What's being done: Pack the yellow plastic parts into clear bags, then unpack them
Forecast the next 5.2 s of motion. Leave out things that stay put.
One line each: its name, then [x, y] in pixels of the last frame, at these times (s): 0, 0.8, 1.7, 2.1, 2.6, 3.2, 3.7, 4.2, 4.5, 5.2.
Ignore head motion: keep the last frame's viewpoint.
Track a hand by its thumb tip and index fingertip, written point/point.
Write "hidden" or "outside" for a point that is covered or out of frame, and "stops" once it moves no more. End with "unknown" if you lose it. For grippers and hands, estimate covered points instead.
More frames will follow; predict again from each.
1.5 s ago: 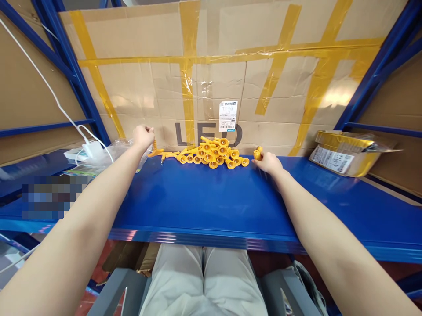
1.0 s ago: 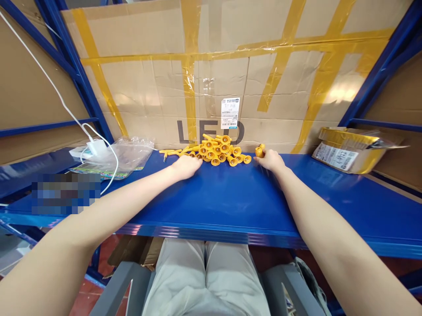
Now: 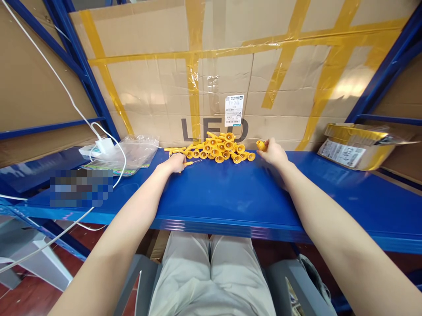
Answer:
yellow plastic stem with spring: [187, 162] [202, 156] [203, 162] [206, 163] [206, 165] [204, 160] stops
yellow plastic cone: [261, 145] [222, 157] [227, 159] [221, 162] [219, 163] [221, 161] [218, 160] stops
right hand: [258, 152]/[263, 145] [221, 162]/[222, 157] [231, 164]/[229, 159] [222, 166]/[222, 162] [219, 169]/[220, 167] [221, 165]/[220, 161] [219, 158]/[223, 161] [218, 161]/[224, 162] [220, 151]/[225, 166] [219, 159]/[221, 159]

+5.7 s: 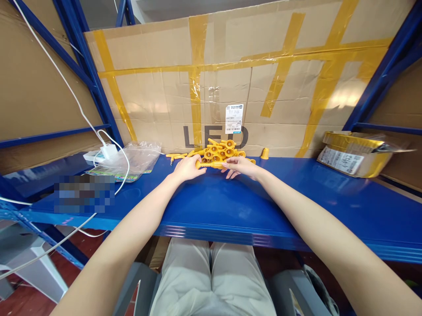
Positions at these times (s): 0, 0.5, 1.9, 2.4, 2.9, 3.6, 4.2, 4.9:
yellow plastic cone: [265, 154] [265, 154] [265, 154] [266, 156] [268, 157] [264, 149] [263, 151] [258, 141]
yellow plastic stem with spring: hidden hidden hidden hidden [174, 156] [169, 159] [172, 165] [183, 168]
left hand: [205, 169]/[201, 163] [205, 170]/[202, 162] [204, 169]/[205, 168] [203, 169]/[205, 170] [183, 165]/[179, 160] [185, 162]/[185, 163] [173, 165]/[174, 165] [182, 171]/[179, 164]
right hand: [220, 164]/[221, 166] [221, 162]/[224, 160] [263, 151]/[263, 148] unknown

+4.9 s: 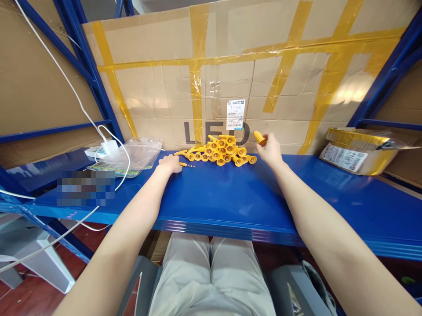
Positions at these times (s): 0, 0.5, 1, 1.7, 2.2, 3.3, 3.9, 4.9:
yellow plastic cone: [260, 138] [224, 145] [218, 161] stops
yellow plastic stem with spring: [183, 164] [188, 166] [196, 163] [199, 161] [203, 163] stops
left hand: [183, 167]/[180, 160] [179, 170]/[185, 166] [188, 167]/[193, 161] [192, 166]/[196, 161] [200, 167]/[200, 163] [200, 167]/[200, 162] [205, 167]/[200, 162] [207, 168]/[201, 162]
right hand: [256, 144]/[260, 136] [228, 154]/[225, 145] [226, 165]/[219, 159] [226, 166]/[220, 159] [222, 163]/[221, 162] [220, 166]/[224, 165] [220, 163]/[223, 166] [220, 156]/[224, 166]

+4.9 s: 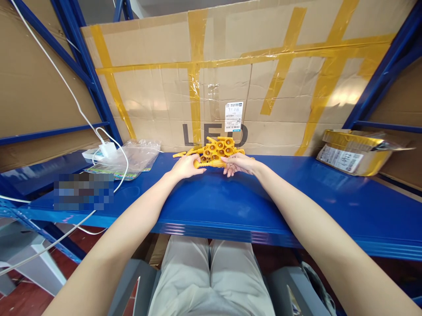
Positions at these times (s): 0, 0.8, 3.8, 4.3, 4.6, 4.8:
yellow plastic cone: [218, 163] [222, 144] hidden hidden hidden hidden
yellow plastic stem with spring: [202, 164] [206, 147] hidden hidden hidden hidden
pile of yellow plastic parts: [221, 149] [221, 149] [248, 153] stops
left hand: [206, 170]/[199, 163] [205, 160]/[200, 140] unknown
right hand: [219, 158]/[223, 168] [224, 141]/[222, 142] [224, 160]/[223, 150] [233, 165]/[229, 157] stops

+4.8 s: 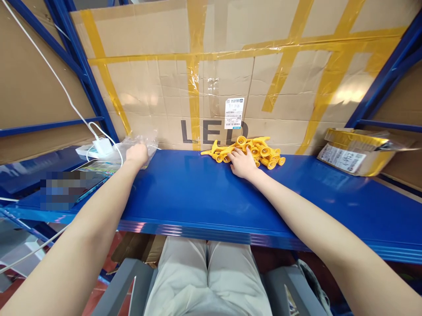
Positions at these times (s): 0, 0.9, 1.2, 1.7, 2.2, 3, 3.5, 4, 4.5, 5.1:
clear plastic bag with printed header: [140, 146] [190, 160] [188, 160] [185, 160] [184, 161] [178, 162] [174, 162] [172, 161] [184, 162] [198, 165]
assembled yellow plastic part: hidden hidden hidden hidden hidden [236, 152] [213, 156] [208, 167] [204, 167] [196, 167]
left hand: [145, 150]/[144, 146] [192, 166]/[188, 166] [190, 168]/[187, 164] [178, 167]/[181, 162] [172, 169]/[177, 163] [171, 163]/[172, 164] [193, 168]/[190, 166] [189, 164]/[189, 165] [197, 156]/[198, 159] [174, 161]/[176, 159]
right hand: [232, 163]/[228, 156] [232, 163]/[228, 156] [232, 163]/[228, 156] [241, 152]/[242, 151] [244, 157]/[245, 151] [234, 160]/[236, 159] [220, 162]/[219, 157] [217, 173]/[216, 168] [204, 173]/[204, 166] [206, 172]/[208, 168]

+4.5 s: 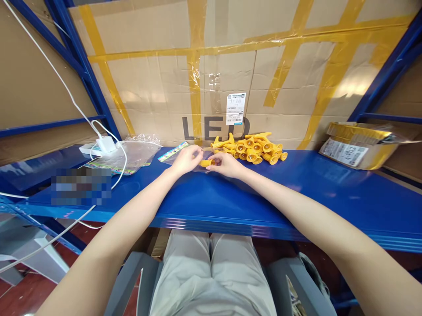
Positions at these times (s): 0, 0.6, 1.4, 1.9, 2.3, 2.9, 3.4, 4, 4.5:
clear plastic bag with printed header: [187, 158] [200, 161] [207, 165] [205, 164] [205, 162] [194, 158] [193, 158] [195, 162] [196, 161]
assembled yellow plastic part: [206, 162] [199, 163] [197, 167] [198, 166] [197, 163] [184, 162] stops
left hand: [199, 152]/[200, 155] [176, 158]/[178, 156] [185, 161]/[190, 161] [190, 164]/[189, 155] [190, 160]/[187, 152] [173, 158]/[171, 150] [179, 155]/[176, 146] [182, 160]/[183, 158] [182, 160]/[184, 158]
right hand: [206, 168]/[206, 162] [208, 168]/[210, 164] [209, 172]/[207, 166] [211, 171]/[209, 165] [210, 170]/[208, 162] [217, 158]/[214, 155] [240, 150]/[238, 143] [246, 148]/[244, 143] [253, 145]/[248, 142]

